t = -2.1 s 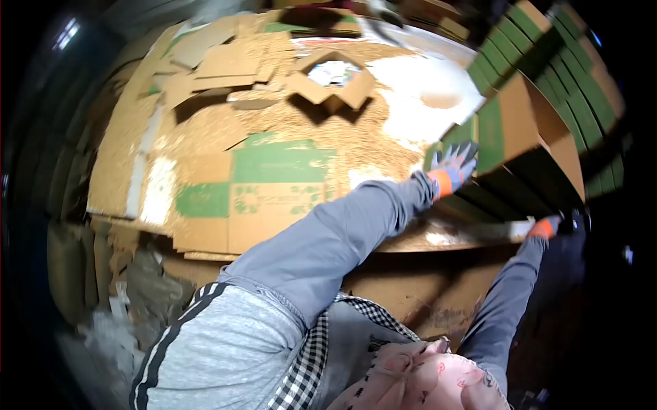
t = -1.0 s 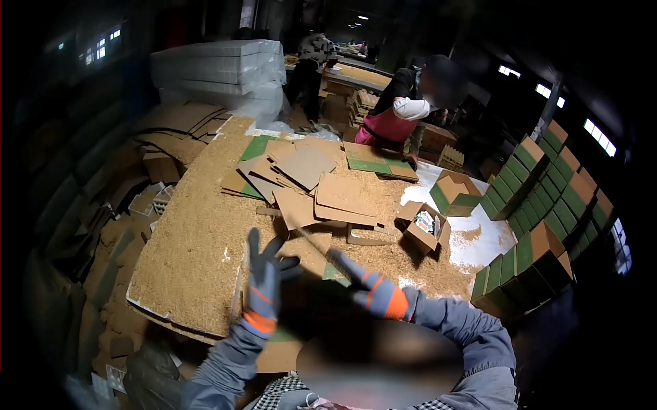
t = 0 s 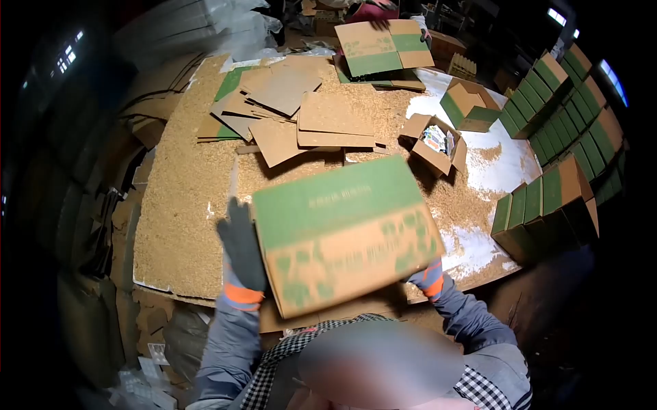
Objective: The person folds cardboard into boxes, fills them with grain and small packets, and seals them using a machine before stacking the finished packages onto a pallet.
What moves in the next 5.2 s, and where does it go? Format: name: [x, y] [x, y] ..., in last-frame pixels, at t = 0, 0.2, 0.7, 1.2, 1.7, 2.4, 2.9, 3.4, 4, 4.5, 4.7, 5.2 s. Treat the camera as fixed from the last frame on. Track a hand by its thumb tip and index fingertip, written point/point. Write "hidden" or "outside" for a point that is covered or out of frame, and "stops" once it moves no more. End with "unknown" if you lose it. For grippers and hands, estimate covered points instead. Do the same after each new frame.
green and brown cardboard box: [347, 236] [328, 249] [328, 247] [331, 246] [329, 258] [340, 260] [340, 260] [338, 265] [600, 194] [587, 181] stops
green and brown cardboard box: [259, 335] [259, 335] [259, 335] [259, 335] [259, 335] [259, 335] [259, 335] [259, 335] [259, 335] [259, 335] [364, 286] [261, 269]
white foam tray of grain: [370, 155] [370, 155] [370, 151] [418, 180] [331, 260] [330, 267] hidden hidden hidden hidden hidden hidden
cardboard sheet: [275, 141] [275, 141] [275, 141] [275, 141] [275, 141] [277, 132] [340, 238] [333, 262] [606, 180] hidden hidden hidden
small colorful packet: hidden hidden hidden hidden hidden hidden [438, 132] [336, 292] [604, 196] hidden hidden hidden
left hand: [259, 240]/[239, 213] [270, 243]/[247, 210] [273, 239]/[250, 214] [276, 222]/[263, 204] [262, 224]/[263, 210] [281, 146]/[290, 132] [311, 286]/[324, 267] [266, 271]/[253, 254] [583, 183]/[580, 188] [555, 192]/[556, 172] [389, 240]/[373, 219] [202, 276]/[208, 257]
right hand: [397, 263]/[399, 238] [396, 199]/[397, 185] [389, 140]/[389, 133] [485, 195]/[483, 170] [366, 222]/[349, 209] [440, 137]/[444, 137] [430, 138]/[439, 135] [414, 228]/[410, 204] [606, 246]/[608, 239] [605, 246]/[610, 240] [515, 243]/[523, 221] [316, 314]/[276, 285]

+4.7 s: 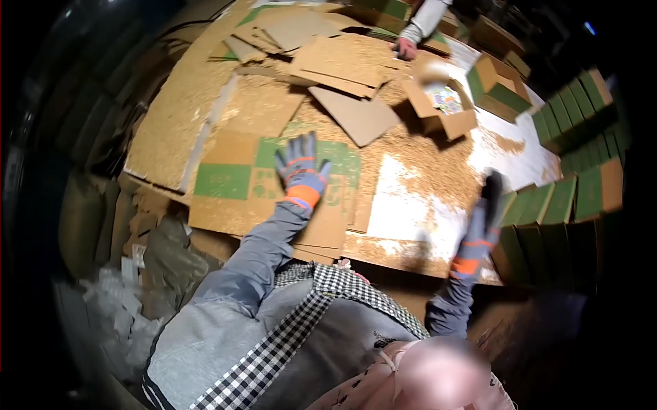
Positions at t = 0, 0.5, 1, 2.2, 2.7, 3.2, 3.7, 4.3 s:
green and brown cardboard box: [272, 195] [191, 143] [193, 97] [200, 127] [230, 144] [199, 157] [223, 153] [238, 158]
white foam tray of grain: hidden hidden [153, 104] [153, 104] [153, 104] [201, 105] [173, 58] [218, 162]
left hand: [326, 164]/[308, 133] [148, 146]/[162, 136] [217, 120]/[211, 117] [209, 89]/[206, 60] [179, 136]/[177, 117] [190, 157]/[183, 138] [191, 143]/[193, 130] [182, 138]/[192, 131]
right hand: [473, 215]/[494, 190] [199, 189]/[179, 153] [240, 106]/[236, 85] [219, 156]/[228, 137] [310, 183]/[306, 166] [219, 95]/[241, 88] [219, 30]/[226, 33] [230, 144]/[228, 130]

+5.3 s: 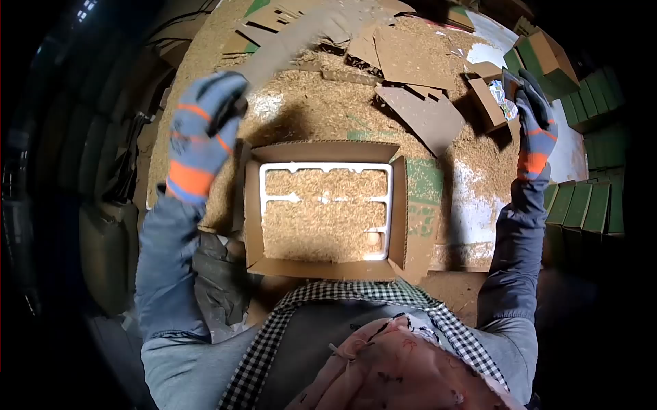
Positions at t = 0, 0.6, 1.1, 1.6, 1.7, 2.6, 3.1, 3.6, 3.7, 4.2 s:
green and brown cardboard box: [325, 210] [338, 206] hidden hidden hidden hidden hidden hidden hidden hidden
green and brown cardboard box: [423, 200] [423, 200] [423, 200] [423, 200] [423, 200] [423, 200] [423, 200] [351, 197] [353, 203] [358, 215]
stack of green boxes: [583, 220] [583, 220] [583, 220] [583, 220] [583, 220] [588, 257] [595, 310] stops
white foam tray of grain: [324, 211] [388, 218] hidden hidden hidden hidden hidden hidden hidden hidden
cardboard sheet: [293, 41] [324, 200] hidden hidden hidden hidden hidden hidden hidden hidden
small colorful packet: [511, 84] [349, 249] hidden hidden hidden hidden hidden hidden hidden hidden
left hand: [250, 116]/[255, 91] [273, 212]/[273, 196] unknown
right hand: [518, 102]/[522, 84] [438, 208]/[423, 188] unknown

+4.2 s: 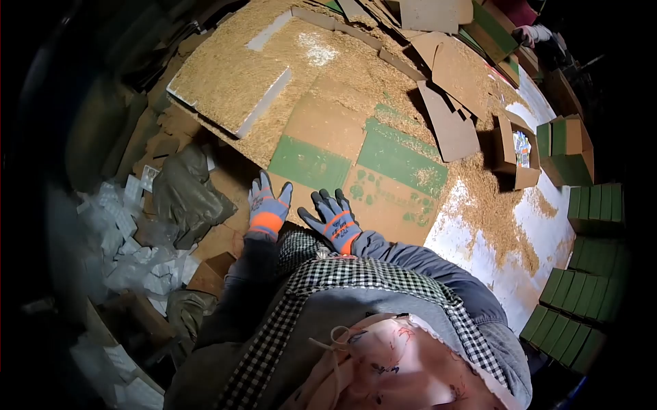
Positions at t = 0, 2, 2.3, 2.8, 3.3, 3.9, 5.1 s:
green and brown cardboard box: [354, 174] [362, 120] [326, 116] [324, 114] [307, 113] [388, 108] [378, 119]
white foam tray of grain: [241, 92] [241, 92] [241, 92] [233, 61] [379, 65] [374, 119] hidden
cardboard sheet: [450, 127] hidden hidden hidden hidden [450, 122] [384, 117]
left hand: [290, 186]/[261, 170] [293, 77]/[281, 51] [296, 107]/[281, 79] [295, 104]/[280, 73] [306, 69]/[305, 58] [325, 64]/[326, 32] [337, 130]/[352, 106]
right hand: [323, 221]/[303, 208] [438, 176]/[440, 157] [297, 38]/[295, 19] [264, 34]/[270, 18] [450, 62]/[462, 50] [462, 138]/[479, 143] [521, 146]/[525, 144]

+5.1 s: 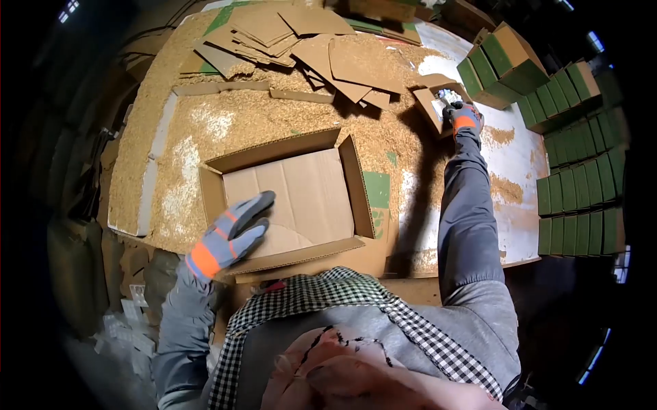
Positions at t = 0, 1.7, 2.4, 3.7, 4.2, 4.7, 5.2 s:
green and brown cardboard box: [287, 203] [444, 201] stops
green and brown cardboard box: [375, 210] [304, 219] [140, 175] [157, 174] [201, 184] [206, 194] [219, 179]
white foam tray of grain: hidden hidden hidden hidden [278, 85] [304, 81] [269, 112]
cardboard sheet: [291, 203] [463, 193] stops
small colorful packet: [450, 100] [460, 211] stops
left hand: [257, 234]/[259, 202] [251, 234]/[224, 213] [122, 182]/[128, 158] [153, 152]/[160, 118] [158, 175]/[154, 150] [165, 190]/[159, 162] [172, 166]/[165, 149]
right hand: [450, 108]/[453, 103] [417, 202]/[427, 180] [153, 218]/[126, 184] [177, 171]/[174, 142] [289, 208]/[280, 182] [328, 76]/[328, 77] [363, 137]/[368, 105]

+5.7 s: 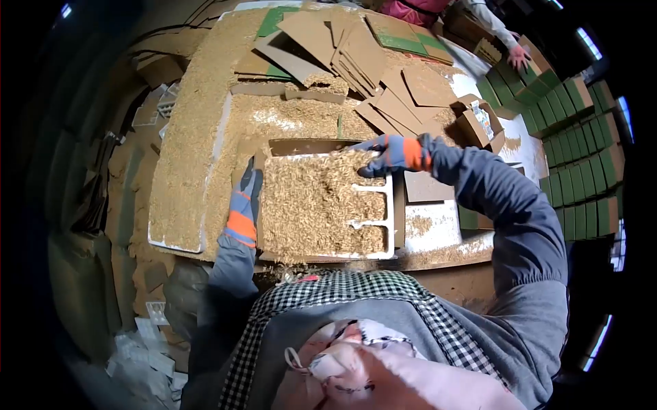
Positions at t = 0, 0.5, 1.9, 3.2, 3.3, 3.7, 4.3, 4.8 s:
green and brown cardboard box: [323, 203] [333, 201] [333, 201] [317, 208] [338, 199] [520, 188] [510, 175] [503, 188]
green and brown cardboard box: [435, 211] [435, 211] [435, 211] [435, 211] [435, 211] [435, 211] [435, 211] [297, 219]
white foam tray of grain: [326, 207] [360, 194] hidden hidden hidden hidden hidden hidden
cardboard sheet: [426, 187] [425, 173] [335, 200] [356, 203] [348, 203] [517, 197] [513, 180] [519, 189]
small colorful packet: hidden hidden hidden [359, 177] [330, 185] [514, 171] [514, 176] [515, 186]
left hand: [253, 178]/[254, 166] [356, 245]/[372, 225] [319, 244]/[324, 230] [246, 238]/[250, 228] [263, 222]/[269, 212] [478, 189]/[482, 188] [479, 179]/[467, 167] [260, 254]/[230, 239]
right hand: [369, 167]/[352, 154] [438, 162]/[469, 151] [455, 144]/[458, 131] [433, 173]/[434, 148] [401, 192]/[398, 180] [542, 210]/[541, 201] [526, 202]/[529, 196] [300, 280]/[282, 246]

